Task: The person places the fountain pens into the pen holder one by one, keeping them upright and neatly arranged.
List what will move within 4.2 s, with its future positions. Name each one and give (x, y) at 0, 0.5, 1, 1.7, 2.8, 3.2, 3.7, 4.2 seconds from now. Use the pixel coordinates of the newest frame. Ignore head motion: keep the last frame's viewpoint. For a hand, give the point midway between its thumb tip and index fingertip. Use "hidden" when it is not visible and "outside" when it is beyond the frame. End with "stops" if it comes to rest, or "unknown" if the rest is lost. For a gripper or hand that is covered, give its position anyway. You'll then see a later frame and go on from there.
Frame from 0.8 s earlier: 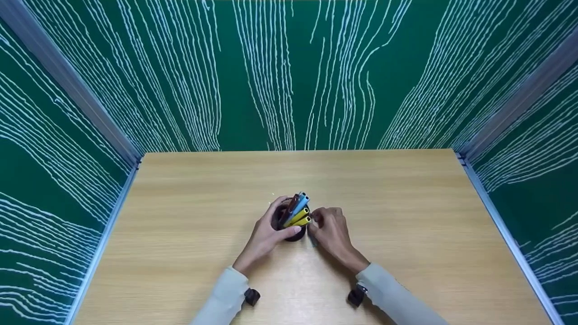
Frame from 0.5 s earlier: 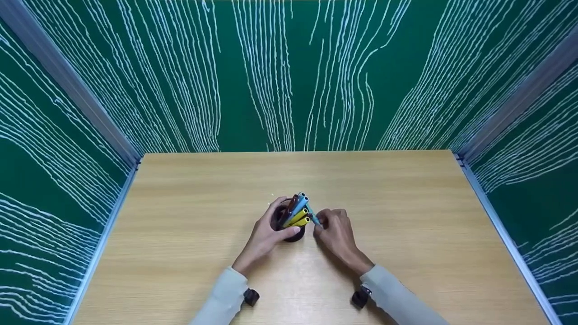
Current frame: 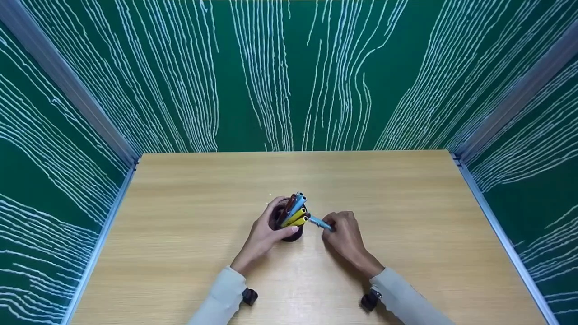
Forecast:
light blue fountain pen: (322, 224) (321, 230) (321, 230) (329, 222) (334, 208) (326, 204) (315, 198) (303, 200)
right hand: (336, 226) (333, 230) (331, 231) (339, 222) (345, 205) (338, 201) (327, 196) (318, 198)

